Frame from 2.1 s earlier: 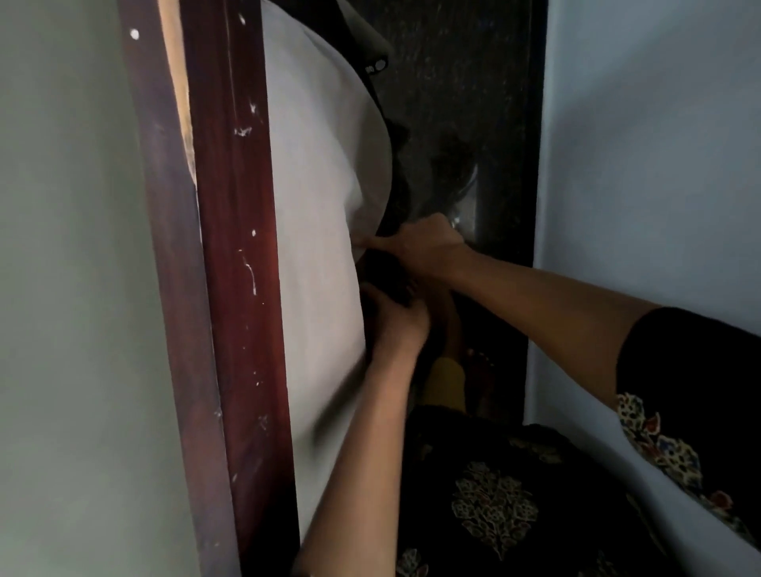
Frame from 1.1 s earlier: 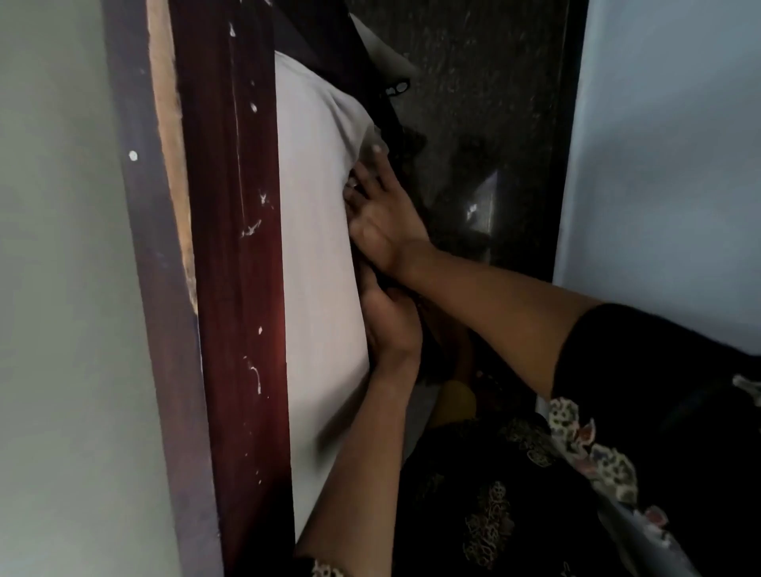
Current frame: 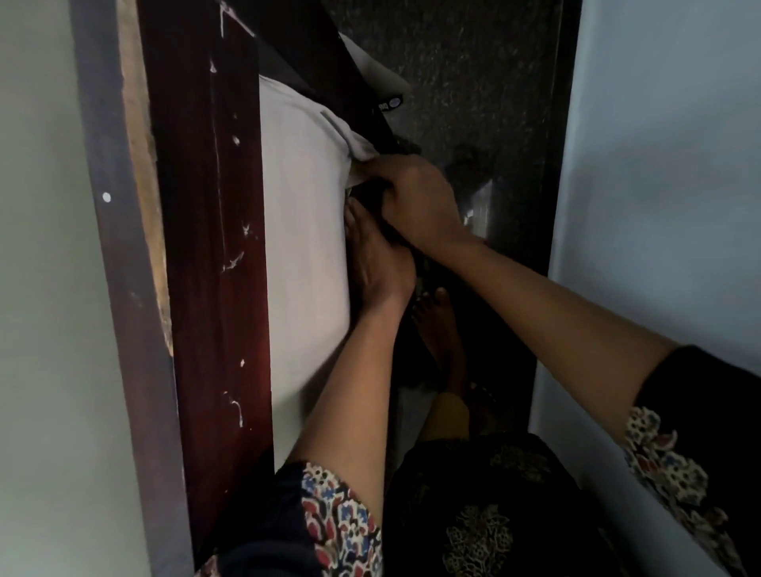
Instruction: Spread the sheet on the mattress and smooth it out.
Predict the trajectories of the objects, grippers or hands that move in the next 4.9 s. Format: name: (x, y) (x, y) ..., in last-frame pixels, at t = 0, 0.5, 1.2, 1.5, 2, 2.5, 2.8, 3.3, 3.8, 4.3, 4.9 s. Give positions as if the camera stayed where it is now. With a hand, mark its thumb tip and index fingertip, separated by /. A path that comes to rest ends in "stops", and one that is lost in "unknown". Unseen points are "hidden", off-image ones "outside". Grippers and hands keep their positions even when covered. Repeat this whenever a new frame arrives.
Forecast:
beige bed sheet: (306, 262) (306, 258) (296, 258) (299, 265) (304, 265) (310, 252) (312, 252) (306, 245) (308, 261) stops
left hand: (385, 229)/(343, 196) (384, 235)/(354, 204) (351, 261)/(328, 200) (355, 259)/(334, 200) (383, 246)/(356, 213) (403, 219)/(349, 183) (386, 231)/(346, 185) (381, 233)/(348, 185) (382, 238)/(348, 187) (387, 239)/(350, 186) (384, 234)/(349, 186)
right hand: (378, 181)/(361, 155) (376, 184)/(362, 184) (344, 194)/(320, 185) (400, 212)/(389, 186) (347, 173)/(333, 179) (382, 186)/(355, 179) (389, 79)/(374, 68) (628, 403)/(632, 438) (379, 58)/(364, 84) (403, 36)/(390, 39) (368, 19)/(351, 39)

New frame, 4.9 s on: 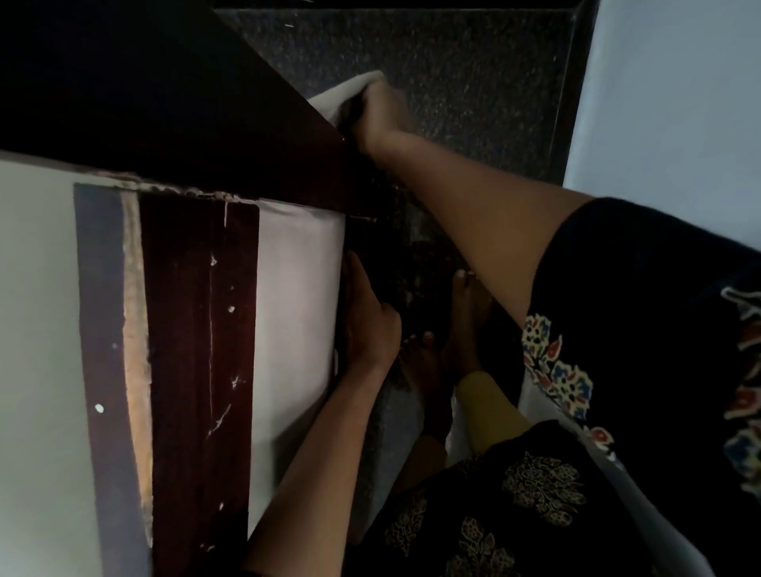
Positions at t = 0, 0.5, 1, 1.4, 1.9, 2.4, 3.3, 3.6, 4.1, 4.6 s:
beige bed sheet: (297, 327) (298, 311) (302, 334) (71, 347) stops
left hand: (373, 301)/(343, 251) (392, 276)/(334, 247) (387, 348)/(343, 309) (385, 331)/(368, 307) outside/(306, 461) unknown
right hand: (372, 97)/(355, 109) (389, 232)/(377, 231) (368, 289)/(343, 242) (382, 298)/(376, 291) (273, 466)/(275, 436) unknown

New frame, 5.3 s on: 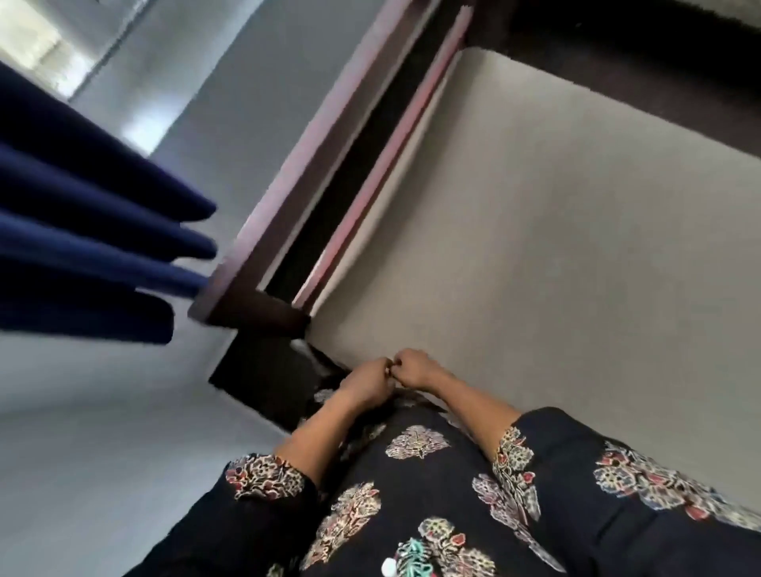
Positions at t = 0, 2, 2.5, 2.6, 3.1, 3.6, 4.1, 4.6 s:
beige bed sheet: (559, 250) (400, 297) (407, 287) stops
left hand: (389, 377)/(391, 368) (308, 372)/(309, 383) (312, 355)/(315, 353) (315, 349)/(317, 346) (319, 364)/(314, 373) (315, 353)/(309, 358) (317, 368)/(317, 370) (313, 354)/(316, 358)
right hand: (391, 368)/(394, 370) (354, 398)/(349, 397) (354, 403)/(351, 395) (355, 398)/(350, 392) (354, 392)/(358, 387) (350, 397)/(354, 393) (346, 393)/(350, 389) (356, 403)/(374, 398)

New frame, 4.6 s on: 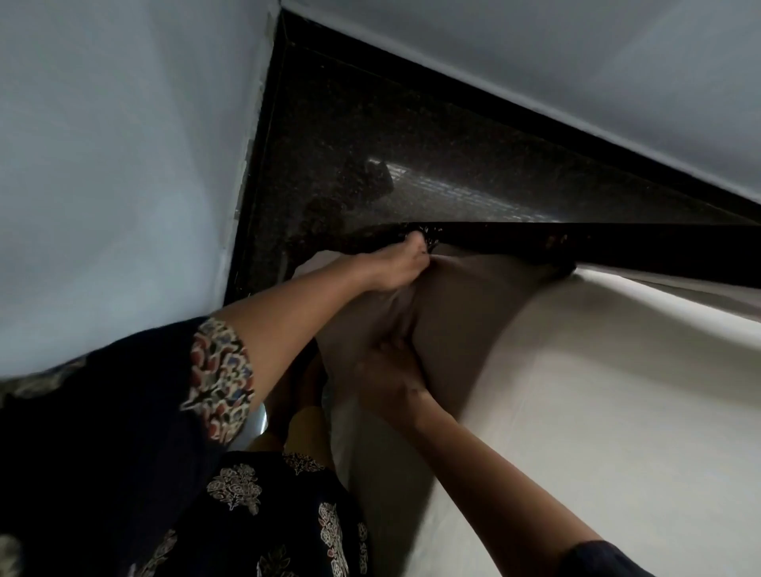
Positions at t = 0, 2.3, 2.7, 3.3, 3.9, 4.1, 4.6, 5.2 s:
beige bed sheet: (606, 416) hidden (585, 390) (579, 391) (546, 438) (537, 453) (519, 432) (520, 477)

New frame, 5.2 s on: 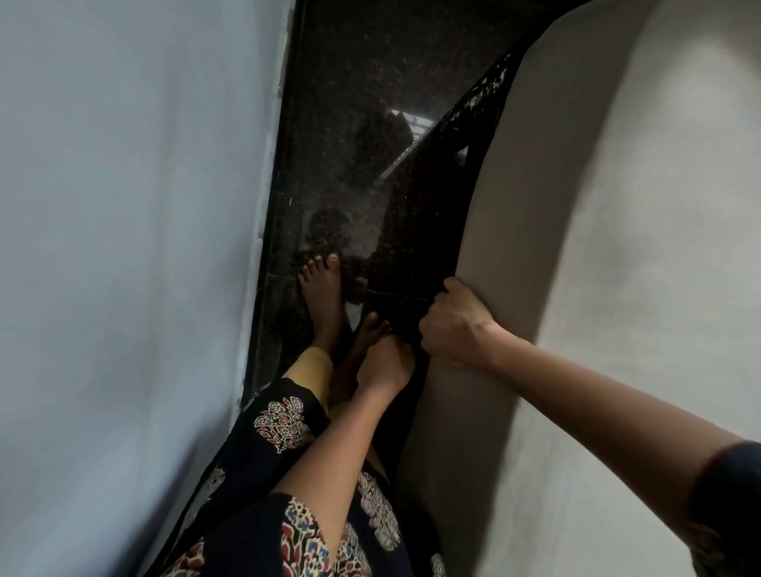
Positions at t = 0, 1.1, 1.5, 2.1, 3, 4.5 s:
beige bed sheet: (630, 285) outside outside (594, 511) (553, 503) outside
right hand: (421, 326)/(427, 328) (351, 552)/(340, 536) (468, 570)/outside outside (379, 565)/(388, 552) outside

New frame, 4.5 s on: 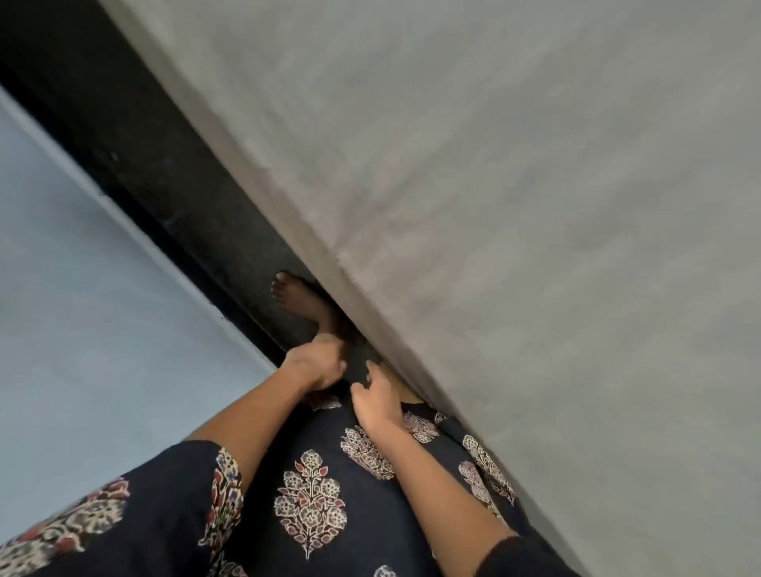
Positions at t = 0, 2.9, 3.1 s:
beige bed sheet: (535, 226) (565, 335) (582, 375)
right hand: (354, 387)/(365, 361) (429, 396)/(435, 387) (466, 457)/(463, 449)

